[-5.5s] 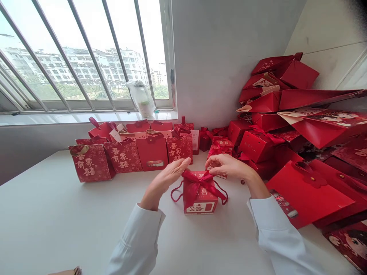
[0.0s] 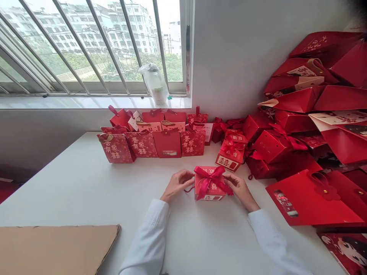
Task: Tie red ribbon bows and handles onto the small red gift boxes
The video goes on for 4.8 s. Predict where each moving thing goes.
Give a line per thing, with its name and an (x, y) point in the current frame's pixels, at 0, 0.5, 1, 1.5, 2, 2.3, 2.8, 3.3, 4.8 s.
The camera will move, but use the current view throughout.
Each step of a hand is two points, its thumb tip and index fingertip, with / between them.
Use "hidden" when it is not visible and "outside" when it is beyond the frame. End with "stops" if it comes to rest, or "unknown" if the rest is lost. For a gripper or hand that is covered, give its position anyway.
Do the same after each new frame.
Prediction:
small red gift box with bow and rope handles: (210, 184) (210, 184) (210, 184) (208, 184) (209, 184) (209, 184) (210, 196) (207, 195) outside
left hand: (195, 181)/(194, 179) (193, 176)/(189, 178) (193, 176)/(190, 177) (194, 175)/(190, 177) (191, 175)/(187, 177) (175, 179)/(172, 182) (204, 188)/(211, 178) (210, 213)/(202, 172) outside/(58, 274)
right hand: (224, 180)/(222, 181) (229, 176)/(232, 183) (233, 176)/(237, 184) (232, 177)/(234, 183) (234, 175)/(237, 182) (246, 171)/(247, 179) (217, 183)/(213, 178) (207, 181)/(207, 182) unknown

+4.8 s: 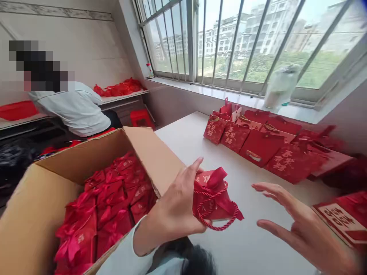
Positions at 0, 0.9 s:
small red gift box with bow and rope handles: (213, 199) (277, 211)
left hand: (209, 218)/(205, 159) (267, 201)/(276, 204)

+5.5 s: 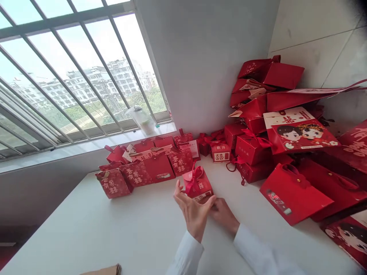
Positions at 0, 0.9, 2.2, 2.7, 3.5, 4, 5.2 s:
small red gift box with petal flaps and ribbon: (197, 186) (203, 201) (178, 219) (179, 218) (182, 209) (181, 208) (193, 202)
left hand: (211, 194)/(178, 181) (182, 178)/(188, 188) (169, 217)/(166, 220) (173, 204)/(171, 209) (174, 188)/(179, 187) (151, 181)/(158, 188) (192, 208)/(194, 214)
right hand: (202, 206)/(204, 211) (202, 215)/(220, 182) (187, 209)/(183, 199) (185, 212)/(179, 209) (214, 166)/(214, 166) (225, 160)/(227, 159) (200, 190)/(199, 194)

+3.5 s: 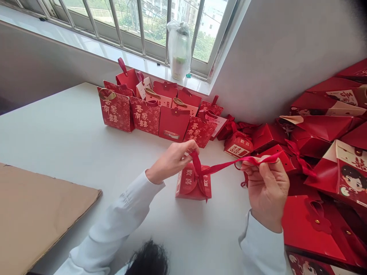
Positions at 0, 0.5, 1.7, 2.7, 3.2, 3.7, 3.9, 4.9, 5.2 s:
small red gift box with petal flaps and ribbon: (194, 183) (194, 181) (201, 179) (204, 187) (206, 188) stops
left hand: (190, 156)/(197, 158) (174, 135)/(178, 147) (198, 184)/(200, 191) (200, 179)/(197, 177) (207, 180)/(204, 185) (211, 179)/(210, 182) (211, 179)/(208, 183) (213, 178)/(208, 182) (213, 177)/(207, 181)
right hand: (262, 163)/(261, 163) (269, 162)/(271, 162) (213, 171)/(210, 175) (219, 184)/(214, 182) (220, 185)/(219, 189) (219, 176)/(215, 176) (216, 184)/(212, 178) (238, 187)/(234, 190) (265, 201)/(264, 201)

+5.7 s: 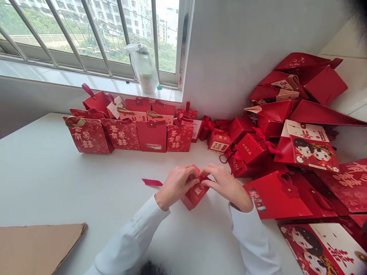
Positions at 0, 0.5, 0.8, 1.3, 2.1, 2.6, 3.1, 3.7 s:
left hand: (199, 179)/(193, 184) (184, 180)/(176, 185) (184, 188)/(180, 187) (189, 183)/(179, 187) (182, 190)/(172, 193) (187, 182)/(182, 187) (186, 178)/(181, 180) (190, 178)/(184, 185)
right hand: (203, 180)/(200, 181) (201, 180)/(202, 183) (199, 181)/(196, 180) (202, 180)/(198, 178) (200, 176)/(195, 172) (200, 179)/(194, 171) (203, 171)/(199, 164) (201, 171)/(197, 166)

